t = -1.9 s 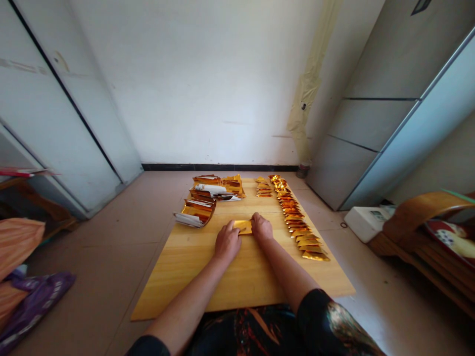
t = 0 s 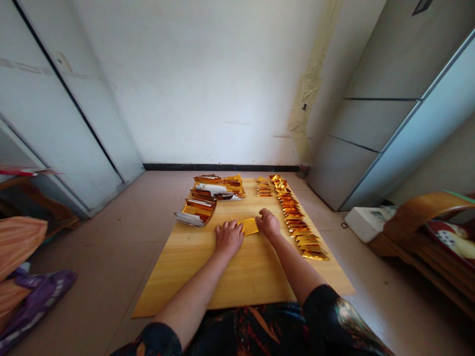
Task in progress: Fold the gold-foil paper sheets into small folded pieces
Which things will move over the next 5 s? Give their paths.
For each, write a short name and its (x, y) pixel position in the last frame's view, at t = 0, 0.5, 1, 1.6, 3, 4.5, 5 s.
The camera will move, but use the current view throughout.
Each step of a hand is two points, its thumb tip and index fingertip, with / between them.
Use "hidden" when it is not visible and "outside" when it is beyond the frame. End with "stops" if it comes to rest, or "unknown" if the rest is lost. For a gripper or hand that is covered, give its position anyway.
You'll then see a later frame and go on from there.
left hand: (242, 231)/(244, 226) (241, 232)/(243, 226) (236, 236)/(242, 226) (236, 237)/(241, 226) (239, 243)/(240, 226) (234, 228)/(235, 222) (234, 228)/(234, 223)
right hand: (260, 217)/(260, 215) (250, 230)/(245, 231) (247, 232)/(248, 230) (245, 237)/(248, 231) (250, 235)/(250, 236) (253, 225)/(253, 223) (254, 223)/(253, 224)

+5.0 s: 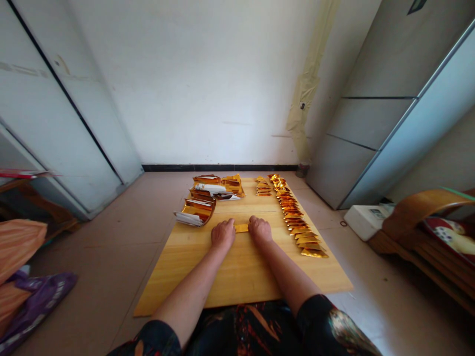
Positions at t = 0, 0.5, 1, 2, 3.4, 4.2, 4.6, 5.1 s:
left hand: (233, 227)/(233, 222) (232, 227)/(232, 227) (234, 229)/(235, 233) (233, 230)/(235, 229) (233, 232)/(235, 229) (230, 234)/(234, 232) (233, 238)/(235, 238) (233, 237)/(235, 240)
right hand: (253, 223)/(253, 224) (252, 224)/(251, 224) (246, 228)/(245, 230) (241, 232)/(246, 226) (259, 227)/(253, 225) (255, 231)/(250, 227) (255, 234)/(250, 233) (254, 233)/(253, 236)

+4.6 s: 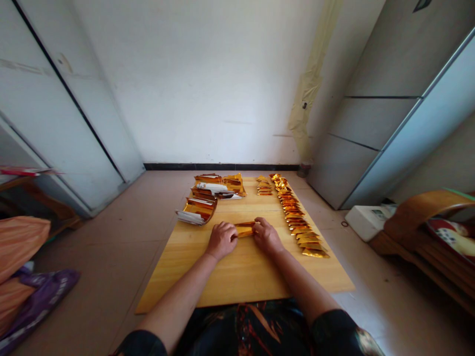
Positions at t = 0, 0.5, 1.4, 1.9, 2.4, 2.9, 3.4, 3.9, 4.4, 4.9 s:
right hand: (257, 233)/(252, 232) (255, 232)/(254, 235) (256, 226)/(257, 229) (258, 229)/(257, 229) (253, 229)/(249, 232) (246, 233)/(251, 230) (253, 233)/(252, 231) (261, 232)/(256, 232) (248, 231)/(243, 230) (241, 232)/(243, 228)

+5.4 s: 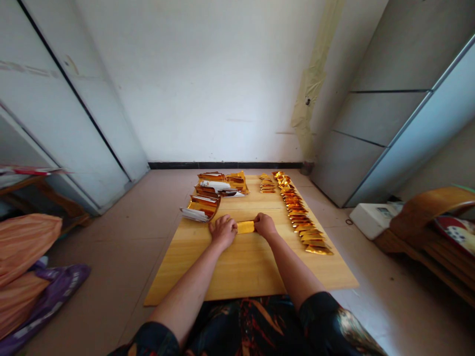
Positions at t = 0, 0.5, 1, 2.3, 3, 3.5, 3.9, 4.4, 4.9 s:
left hand: (235, 230)/(236, 229) (235, 231)/(236, 229) (234, 232)/(236, 230) (236, 233)/(237, 233) (235, 233)/(239, 227) (235, 237)/(242, 232) (240, 233)/(241, 233) (239, 230)/(244, 231) (248, 237)/(245, 232)
right hand: (257, 227)/(254, 224) (241, 231)/(251, 221) (249, 231)/(252, 221) (257, 227)/(255, 225) (257, 231)/(252, 229) (254, 244)/(255, 237) (246, 238)/(249, 235) (259, 226)/(256, 217) (260, 232)/(252, 216)

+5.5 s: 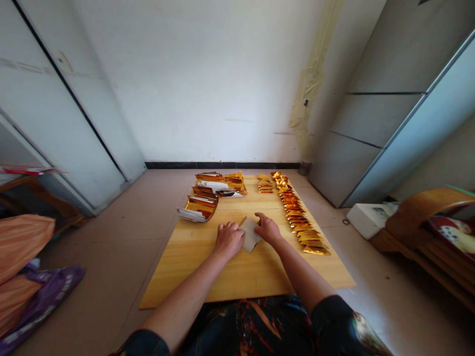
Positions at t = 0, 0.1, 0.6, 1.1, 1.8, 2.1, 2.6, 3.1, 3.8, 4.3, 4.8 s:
left hand: (243, 236)/(244, 237) (242, 236)/(245, 238) (240, 234)/(244, 233) (239, 233)/(242, 233) (239, 233)/(239, 238) (239, 234)/(242, 233) (242, 237)/(243, 235) (240, 241)/(246, 237) (236, 248)/(246, 241) stops
right hand: (259, 229)/(256, 215) (258, 229)/(255, 215) (262, 232)/(257, 223) (261, 232)/(258, 233) (259, 235)/(259, 238) (259, 237)/(259, 240) (262, 241)/(258, 240) (261, 241)/(257, 235) (274, 231)/(267, 231) (253, 234)/(248, 235) (247, 233)/(251, 232)

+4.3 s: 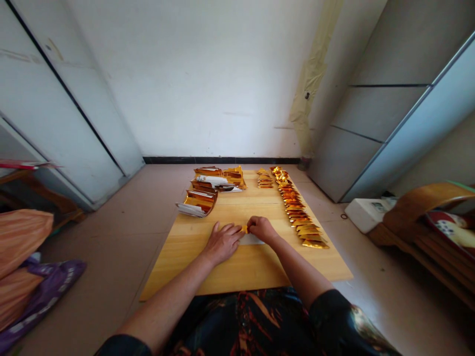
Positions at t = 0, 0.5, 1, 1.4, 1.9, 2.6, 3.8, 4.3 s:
left hand: (236, 241)/(247, 234) (236, 242)/(243, 236) (236, 241)/(243, 235) (236, 241)/(242, 235) (234, 240)/(241, 235) (242, 240)/(247, 237) (248, 241)/(248, 236) (247, 235)/(246, 236)
right hand: (253, 228)/(247, 229) (247, 227)/(250, 226) (245, 229)/(250, 223) (251, 228)/(252, 224) (265, 227)/(263, 224) (256, 235)/(250, 234) stops

